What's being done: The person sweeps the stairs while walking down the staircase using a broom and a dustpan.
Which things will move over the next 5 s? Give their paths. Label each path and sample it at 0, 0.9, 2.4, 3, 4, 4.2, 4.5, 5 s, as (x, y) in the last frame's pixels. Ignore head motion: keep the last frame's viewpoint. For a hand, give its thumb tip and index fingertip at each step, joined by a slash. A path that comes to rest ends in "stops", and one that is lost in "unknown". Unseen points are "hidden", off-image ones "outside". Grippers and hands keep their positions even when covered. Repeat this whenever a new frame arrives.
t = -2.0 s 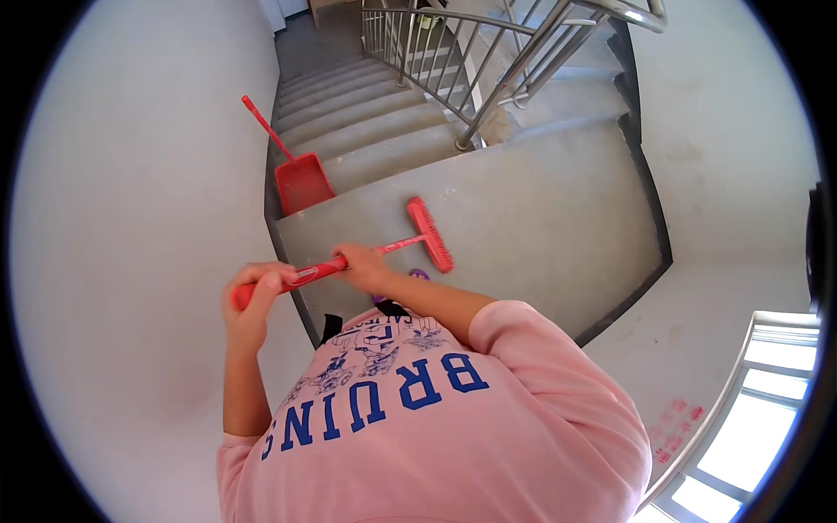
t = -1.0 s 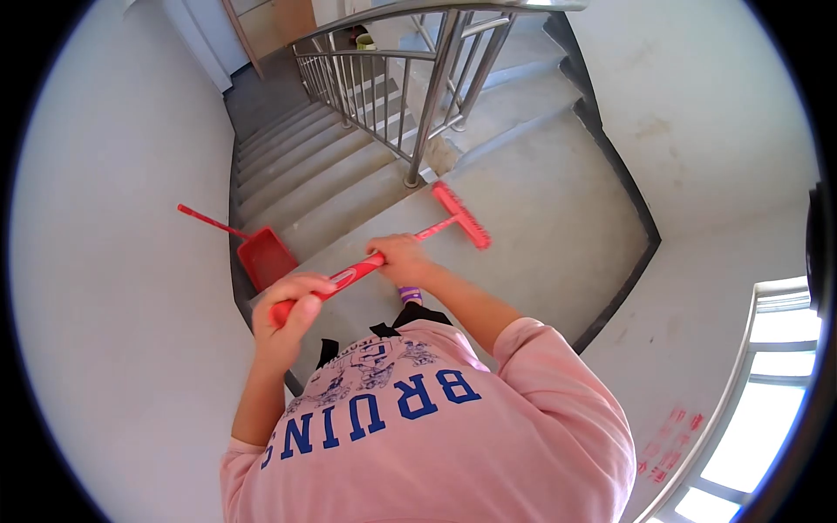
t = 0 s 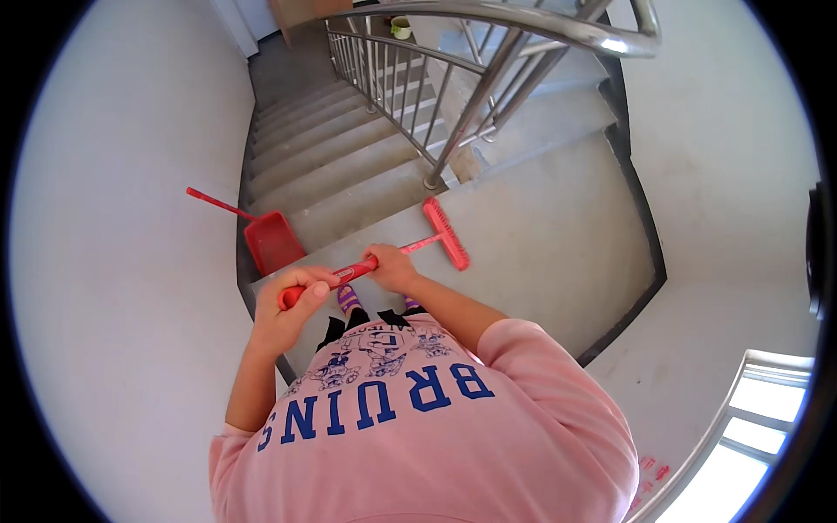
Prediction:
red long-handled broom: (405, 250) (271, 296) (564, 224) (559, 224) (529, 212) (523, 210) (514, 207) (520, 199)
left hand: (323, 286)/(323, 290) (158, 305)/(169, 320) (604, 278)/(629, 237) (622, 421)/(615, 423) (284, 395)/(499, 474) (305, 475)/outside outside outside
right hand: (366, 270)/(367, 258) (329, 308)/(332, 277) (639, 157)/(630, 153) (639, 158)/(631, 159) (574, 97)/(567, 93) (563, 87)/(558, 83) (573, 94)/(566, 84) (581, 89)/(576, 86)

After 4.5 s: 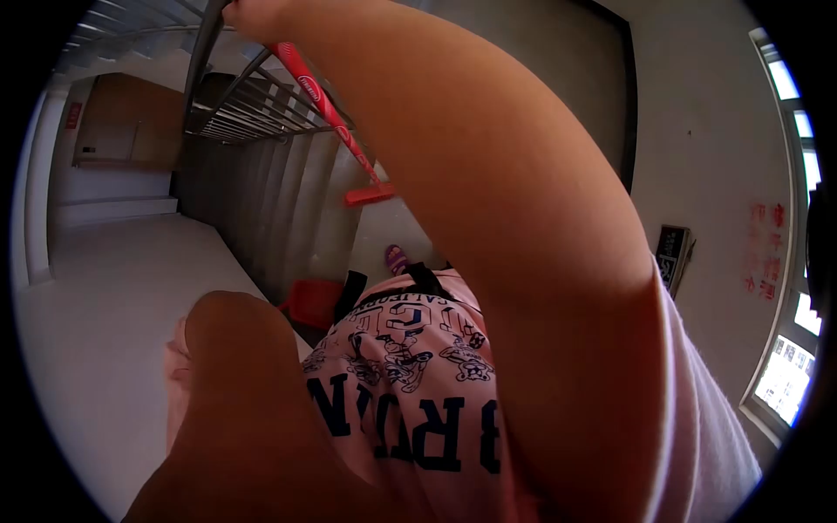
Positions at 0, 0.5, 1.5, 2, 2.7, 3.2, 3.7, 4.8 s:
red long-handled broom: (340, 128) (329, 120) (326, 114) (325, 111) hidden hidden hidden hidden
left hand: outside outside (488, 323)/(532, 280) (476, 367)/(534, 317) (446, 312)/(489, 276) outside outside unknown
right hand: (238, 14)/(242, 10) (237, 4)/outside outside outside outside outside outside outside

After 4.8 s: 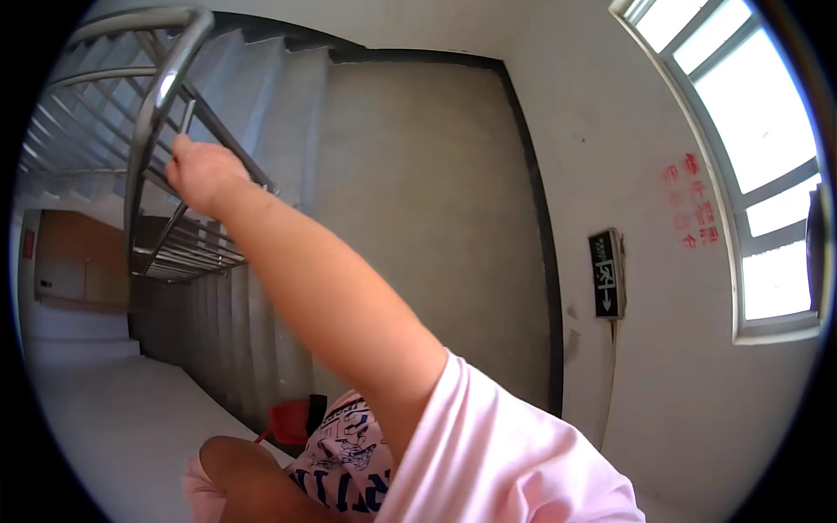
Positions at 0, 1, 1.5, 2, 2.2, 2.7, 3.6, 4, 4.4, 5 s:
red long-handled broom: hidden hidden (246, 326) (240, 421) (221, 431) (180, 423) (190, 349) (187, 386) (191, 428) (166, 442)
right hand: (172, 166)/(185, 161) (154, 209)/(165, 199) (135, 298)/(139, 276) (275, 438)/(262, 431) (265, 442)/(256, 440) (225, 433)/(217, 434) (226, 369)/(223, 367) (226, 403)/(221, 401) (230, 438)/(226, 438) (202, 447)/(199, 448)

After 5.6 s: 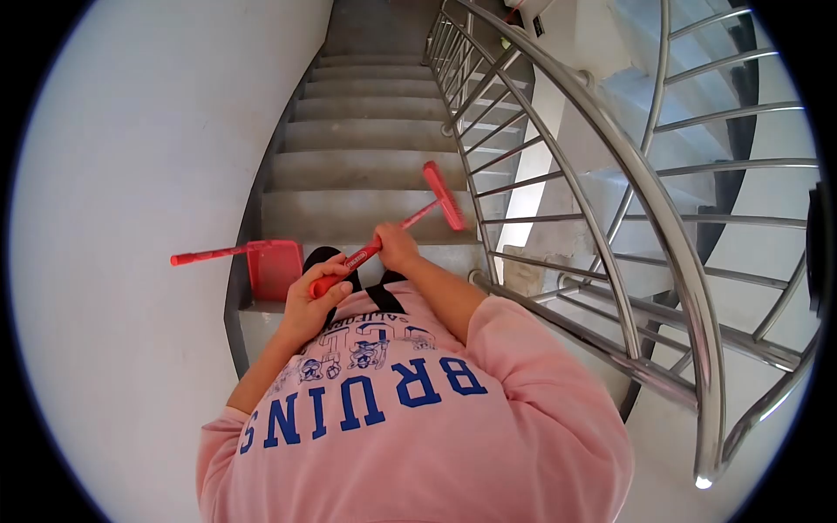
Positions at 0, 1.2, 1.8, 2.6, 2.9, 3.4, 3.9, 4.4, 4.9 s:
red long-handled broom: (407, 224) (347, 193) (258, 196) (184, 242) (205, 231) (212, 206) (214, 184) stops
red long-handled dustpan: (273, 269) (273, 269) (273, 269) (286, 276) (281, 269) (280, 213) (296, 149) (308, 151) (299, 166)
left hand: (347, 289)/(346, 272) (285, 237)/(284, 224) (207, 241)/(207, 232) (201, 273)/(189, 267) (222, 241)/(213, 250) (222, 227)/(221, 227) (225, 207)/(223, 209) (219, 208)/(218, 214) (208, 206)/(204, 206)
right hand: (380, 244)/(379, 241) (331, 224)/(332, 220) (266, 227)/(263, 220) (202, 267)/(192, 260) (200, 248)/(196, 246) (213, 151)/(216, 147) (250, 91)/(250, 87) (266, 112)/(263, 108) (264, 130)/(260, 126)

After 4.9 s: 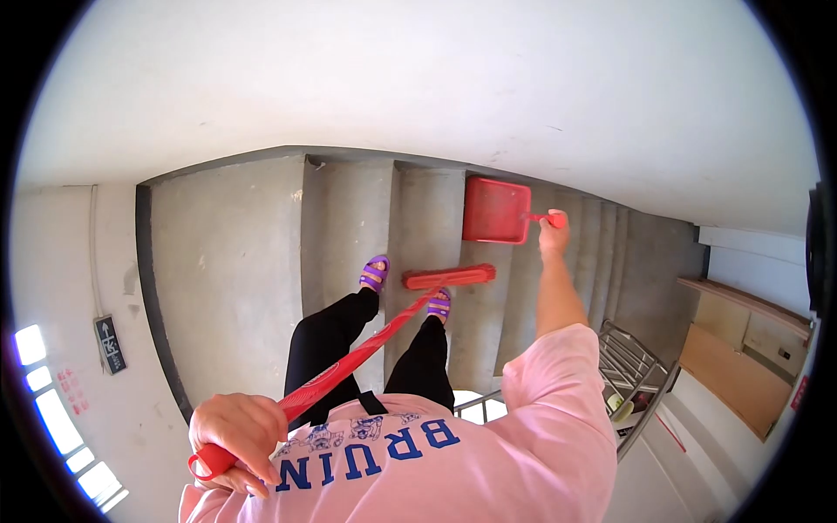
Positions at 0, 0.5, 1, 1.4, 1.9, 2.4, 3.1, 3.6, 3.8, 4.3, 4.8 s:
red long-handled broom: (373, 345) (380, 327) (383, 326) (368, 344) (324, 339) (299, 500) (270, 516) (291, 436) (287, 423) (298, 367) (396, 405)
left hand: (266, 502)/(271, 476) (266, 492)/(275, 467) (267, 491)/(278, 464) (275, 495)/(274, 463) (293, 456)/(271, 344) (363, 441)/(402, 420) (297, 462)/(302, 468) (322, 394)/(328, 399) (320, 371)/(328, 377) (340, 287)/(352, 301) (429, 283)/(441, 304)
right hand: (542, 219)/(550, 213) (550, 213)/(559, 208) (576, 205)/(588, 206) (585, 206)/(607, 210) (340, 330)/(350, 311) unknown

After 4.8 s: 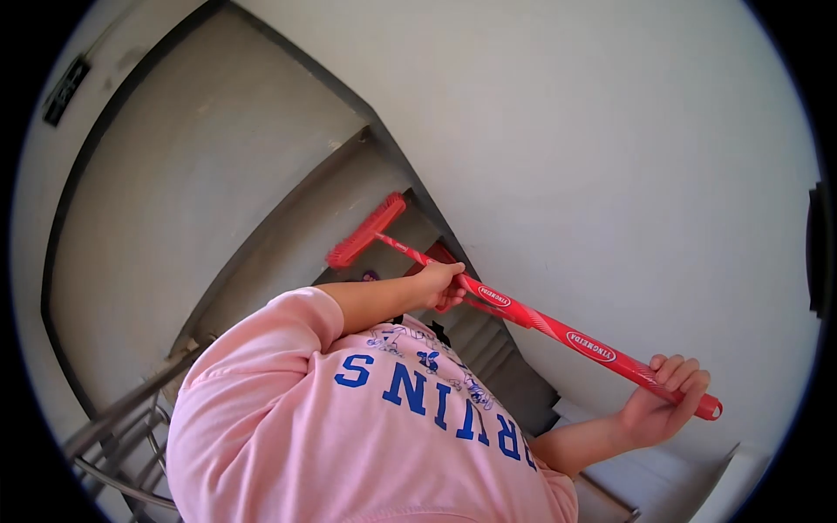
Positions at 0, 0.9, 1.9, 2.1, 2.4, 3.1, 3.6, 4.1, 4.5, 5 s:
red long-handled broom: (481, 290) (431, 280) (381, 220) (386, 218) (385, 238) (348, 239) (390, 232) (446, 235) (467, 250) (474, 281)
left hand: (462, 263)/(464, 277) (419, 250)/(418, 261) (409, 233)/(408, 238) (415, 226)/(416, 232) (387, 239)/(391, 244) (332, 247)/(337, 251) (382, 237)/(385, 243) (445, 236)/(446, 242) (475, 251)/(475, 258) (463, 266)/(462, 274)
right hand: (702, 385)/(683, 390) (553, 392)/(539, 392) (509, 297)/(498, 300) (525, 235)/(517, 242) (507, 197)/(503, 203) (410, 194)/(410, 198) (478, 203)/(474, 209) (537, 237)/(533, 242) (562, 308)/(554, 308) (529, 333)/(523, 332)

